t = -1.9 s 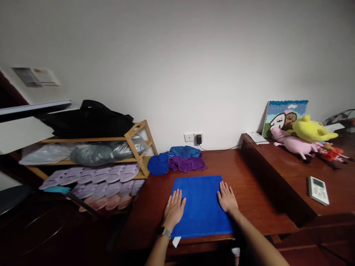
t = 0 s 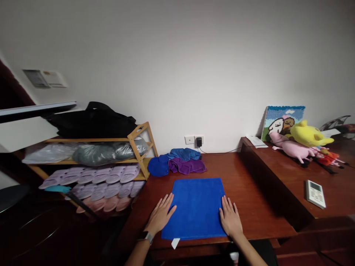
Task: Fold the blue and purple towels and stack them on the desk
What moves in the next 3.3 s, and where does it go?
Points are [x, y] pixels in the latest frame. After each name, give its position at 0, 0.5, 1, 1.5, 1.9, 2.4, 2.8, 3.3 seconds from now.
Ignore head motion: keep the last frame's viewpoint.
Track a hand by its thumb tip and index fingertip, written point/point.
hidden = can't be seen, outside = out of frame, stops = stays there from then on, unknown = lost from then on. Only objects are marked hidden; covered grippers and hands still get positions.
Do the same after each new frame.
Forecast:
flat blue towel with white tag: [198, 208] [198, 208] [198, 207] [217, 206] [231, 196] [233, 183] [230, 171] hidden
left hand: [174, 206]/[173, 194] [161, 202]/[161, 192] stops
right hand: [220, 208]/[222, 197] [220, 209]/[222, 198] [194, 219]/[197, 206] [216, 218]/[216, 204] [229, 207]/[228, 196] [227, 195]/[228, 186] [226, 179]/[226, 173] unknown

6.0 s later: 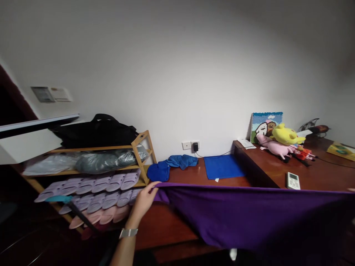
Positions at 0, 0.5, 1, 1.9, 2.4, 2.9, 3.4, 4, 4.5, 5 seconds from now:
purple towel: [252, 216] [222, 220] [205, 213] [203, 214] [209, 218] [206, 216] [206, 214] [205, 212] [199, 215] [201, 215]
left hand: [157, 189]/[160, 184] [128, 198]/[126, 197] [151, 185]/[151, 187] [136, 191]/[135, 191] [135, 192]/[133, 192] [167, 192]/[168, 190] [168, 195]/[167, 189] [183, 194]/[184, 192] unknown

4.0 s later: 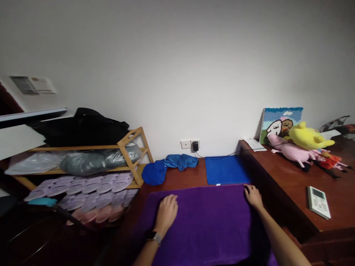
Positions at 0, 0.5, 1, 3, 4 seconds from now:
purple towel: [202, 224] [196, 223] [198, 225] [148, 251] [169, 264]
right hand: [246, 189]/[244, 185] [246, 189]/[244, 185] [246, 187]/[244, 186] [158, 185]/[159, 184] [235, 209]/[241, 207]

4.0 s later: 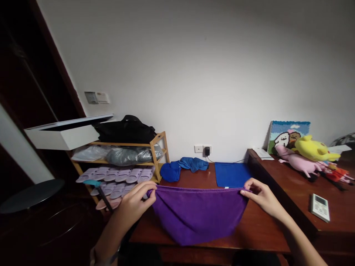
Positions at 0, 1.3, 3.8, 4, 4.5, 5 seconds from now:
purple towel: [199, 214] [196, 205] [193, 218] [192, 217] [194, 215] [194, 213]
left hand: [152, 191]/[156, 191] [164, 193]/[162, 193] unknown
right hand: [241, 190]/[246, 192] [207, 159]/[206, 159] [226, 230]/[223, 233] [222, 194]/[220, 195] [216, 183]/[218, 187] [210, 184]/[215, 185]

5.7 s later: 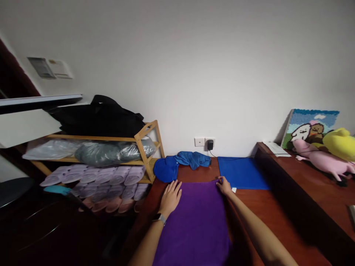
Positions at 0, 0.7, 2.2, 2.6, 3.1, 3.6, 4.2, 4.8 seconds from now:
purple towel: [195, 222] [195, 223] [195, 233] [195, 234] [194, 245] [196, 235] [197, 192] [198, 220]
left hand: [179, 190]/[180, 183] [160, 251]/[155, 247] outside [145, 258]/[141, 240] [146, 204]/[145, 190] [112, 217]/[119, 204] [154, 166]/[156, 163] [159, 263]/[160, 255]
right hand: [215, 183]/[217, 178] [228, 257]/[228, 247] outside/[233, 249] [248, 261]/[243, 251] [262, 218]/[253, 210] [305, 234]/[278, 215] [248, 168]/[240, 164] outside

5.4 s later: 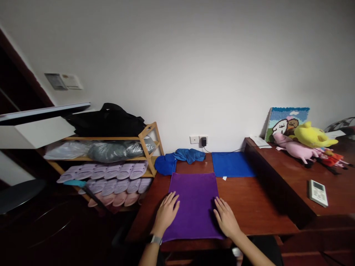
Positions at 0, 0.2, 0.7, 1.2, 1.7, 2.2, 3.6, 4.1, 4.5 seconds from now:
purple towel: [194, 205] [193, 207] [193, 210] [193, 205] [188, 204] [188, 199] [190, 204] [189, 201] [187, 199]
left hand: [176, 203]/[178, 197] [180, 208]/[179, 197] [179, 211]/[178, 199] [184, 200]/[184, 191] [206, 184]/[205, 178] [166, 175]/[166, 172] [181, 183]/[178, 177] [200, 184]/[198, 177] [207, 184]/[206, 178]
right hand: [215, 212]/[213, 202] [211, 215]/[212, 203] [208, 185]/[211, 178] [209, 182]/[213, 176] [209, 183]/[212, 176] stops

